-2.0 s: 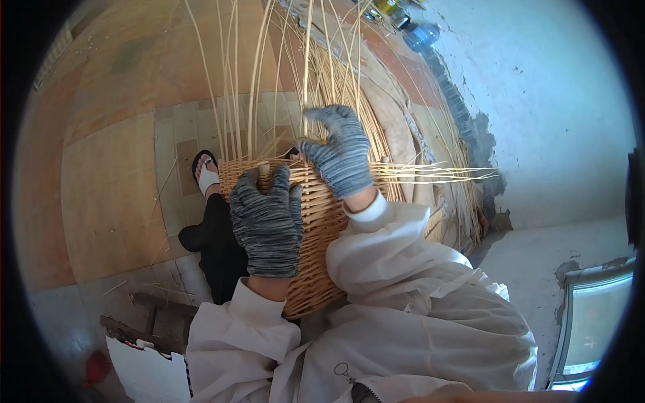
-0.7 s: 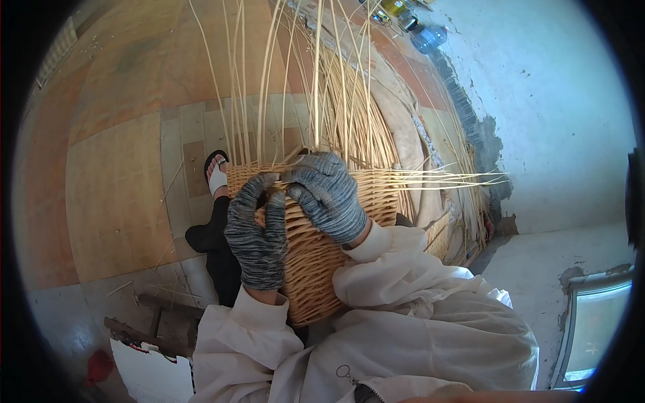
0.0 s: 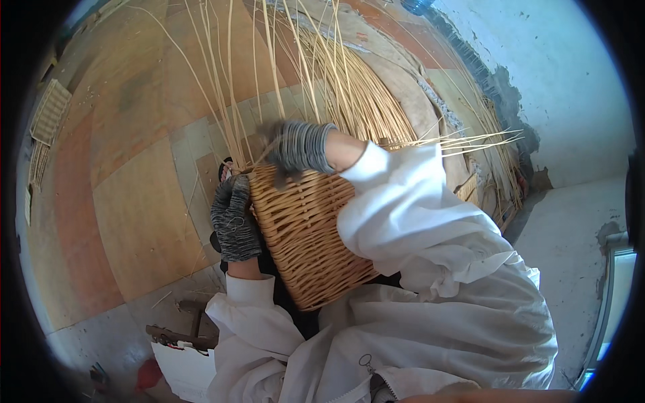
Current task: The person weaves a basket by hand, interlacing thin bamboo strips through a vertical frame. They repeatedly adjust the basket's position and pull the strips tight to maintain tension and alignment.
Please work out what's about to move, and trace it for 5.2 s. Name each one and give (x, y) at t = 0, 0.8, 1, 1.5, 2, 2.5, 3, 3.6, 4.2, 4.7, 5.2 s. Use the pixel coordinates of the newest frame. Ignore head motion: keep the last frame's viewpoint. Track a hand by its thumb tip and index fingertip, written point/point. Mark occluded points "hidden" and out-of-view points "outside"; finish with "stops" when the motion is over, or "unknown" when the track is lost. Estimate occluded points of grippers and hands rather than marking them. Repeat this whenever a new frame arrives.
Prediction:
woven wicker basket: (312, 227) (313, 225) (308, 227) (309, 227) (316, 229) (316, 226) (322, 225) (324, 216) (347, 200) (325, 232) (309, 228)
left hand: (236, 184)/(240, 178) (238, 183)/(236, 180) (246, 179)/(237, 181) (242, 177)/(230, 184) (248, 171)/(233, 180) (262, 204)/(241, 179) (265, 185)/(264, 163) (325, 183)/(295, 160) (350, 167)/(327, 147) (286, 214)/(251, 194) (299, 234)/(264, 211)
right hand: (268, 158)/(259, 149) (328, 127)/(315, 127) (310, 102)/(295, 104) (276, 134)/(276, 131) (270, 184)/(274, 159) (328, 145)/(311, 142) (323, 141)/(308, 145) (295, 116)/(289, 99) (388, 134)/(387, 121) (404, 168)/(409, 161) (377, 191)/(390, 173)

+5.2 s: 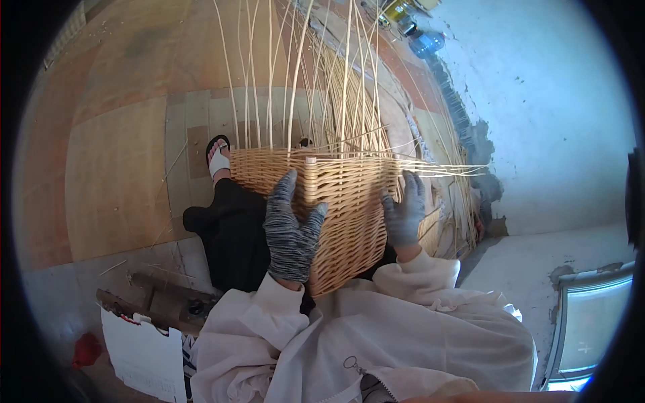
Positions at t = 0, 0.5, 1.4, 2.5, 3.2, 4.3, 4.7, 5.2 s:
woven wicker basket: (322, 207) (300, 202) (351, 199) (328, 198) (343, 203) (328, 205) (359, 200) (376, 205)
left hand: (321, 206)/(293, 175) (317, 186)/(295, 154) (369, 178)/(355, 151) (318, 175)/(301, 152) (326, 170)/(293, 148) (301, 200)/(274, 168) (314, 214)/(279, 182) (388, 174)/(395, 141)
right hand: (385, 189)/(399, 177) (324, 169)/(323, 161) (380, 152)/(381, 135) (352, 180)/(343, 167) (356, 166)/(362, 146) (372, 192)/(365, 186) (390, 207)/(395, 184) (414, 168)/(432, 142)

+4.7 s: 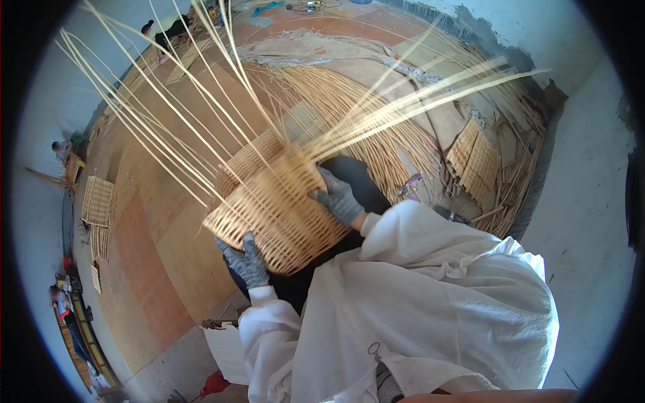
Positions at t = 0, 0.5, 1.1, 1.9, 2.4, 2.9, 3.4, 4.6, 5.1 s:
woven wicker basket: (277, 207) (287, 204) (274, 211) (284, 216) (256, 212) (266, 217) (273, 207) (275, 204) (281, 201)
left hand: (247, 235)/(221, 231) (289, 174)/(277, 148) (252, 238)/(240, 234) (221, 243)/(209, 215) (243, 254)/(240, 225) (210, 247)/(206, 235) (212, 249)/(215, 244) (185, 192)/(175, 187) (202, 160)/(187, 161)
right hand: (312, 192)/(315, 168) (296, 157)/(293, 126) (309, 188)/(308, 163) (324, 169)/(316, 149) (347, 134)/(322, 116) (330, 162)/(326, 130) (318, 167)/(320, 143) (317, 174)/(324, 153) (316, 175)/(322, 155)

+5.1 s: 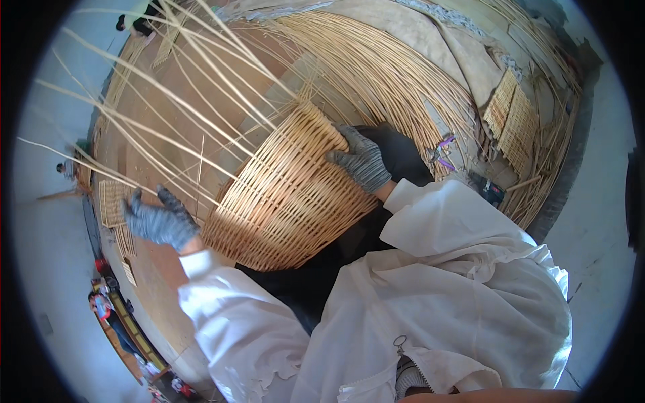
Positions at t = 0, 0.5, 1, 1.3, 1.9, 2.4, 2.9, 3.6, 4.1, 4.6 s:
woven wicker basket: (287, 191) (296, 181) (305, 174) (311, 174) (310, 173) (315, 167) (316, 169) (313, 172) (316, 168) (318, 160)
left hand: (180, 166)/(165, 171) (155, 138)/(144, 144) (155, 139)/(143, 133) (266, 126)/(263, 110) (278, 130)/(278, 121) (234, 120)/(232, 109) (253, 91)/(233, 95) (133, 47)/(133, 55) (277, 136)/(277, 128) (170, 63)/(154, 52)
right hand: (327, 155)/(334, 126) (325, 160)/(331, 131) (324, 163)/(327, 135) (323, 164)/(327, 137) (321, 167)/(324, 140) (321, 165)/(325, 139) (321, 167)/(325, 140) (320, 168)/(325, 141) stops

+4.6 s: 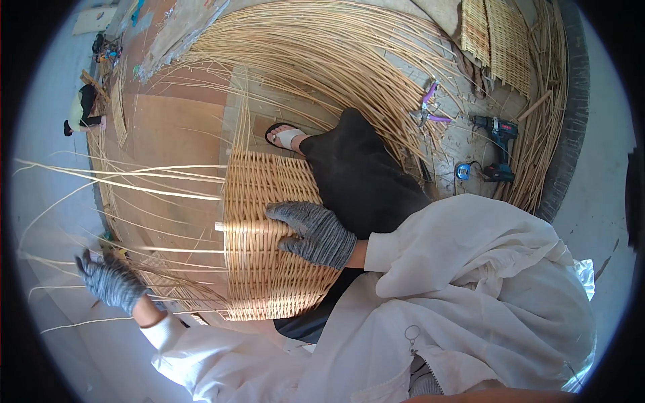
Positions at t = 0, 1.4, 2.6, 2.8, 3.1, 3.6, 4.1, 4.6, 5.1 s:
woven wicker basket: (274, 237) (274, 236) (275, 262) (279, 259) (270, 280) (276, 259) (264, 278) (278, 251) (265, 275)
left hand: (105, 243)/(89, 245) (159, 207)/(147, 209) (257, 307)/(254, 297) (254, 303)/(249, 292) (248, 298)/(238, 298) (219, 260)/(213, 264) (229, 276)/(219, 276) (243, 285)/(236, 282) (245, 308)/(232, 308)
right hand: (280, 246)/(272, 215) (282, 244)/(274, 217) (305, 195)/(306, 169) (308, 184)/(312, 156) (277, 237)/(269, 208) (138, 262)/(124, 260) (170, 275)/(154, 266) (271, 166)/(277, 147) (279, 238)/(268, 205)

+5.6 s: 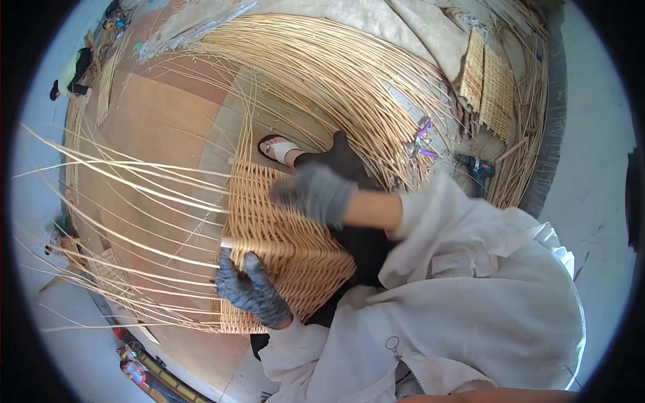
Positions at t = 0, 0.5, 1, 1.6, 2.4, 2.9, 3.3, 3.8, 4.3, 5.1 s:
woven wicker basket: (282, 250) (259, 250) (246, 268) (235, 286) (232, 301) (263, 286) (258, 301) (270, 285) (269, 286) (265, 271)
left hand: (249, 255)/(226, 248) (272, 251)/(238, 252) (260, 250)/(227, 248) (257, 244)/(235, 236) (257, 286)/(229, 287) (195, 257)/(182, 252) (134, 295)/(128, 298) (239, 322)/(231, 318) (206, 298)/(187, 301) (231, 313)/(222, 310)
right hand: (276, 200)/(267, 188) (249, 145)/(245, 144) (124, 127)/(125, 119) (256, 134)/(260, 132) (68, 133)/(75, 127) (233, 228)/(231, 203) (248, 237)/(241, 211) (290, 206)/(288, 178) (207, 284)/(197, 263) (275, 191)/(273, 158)

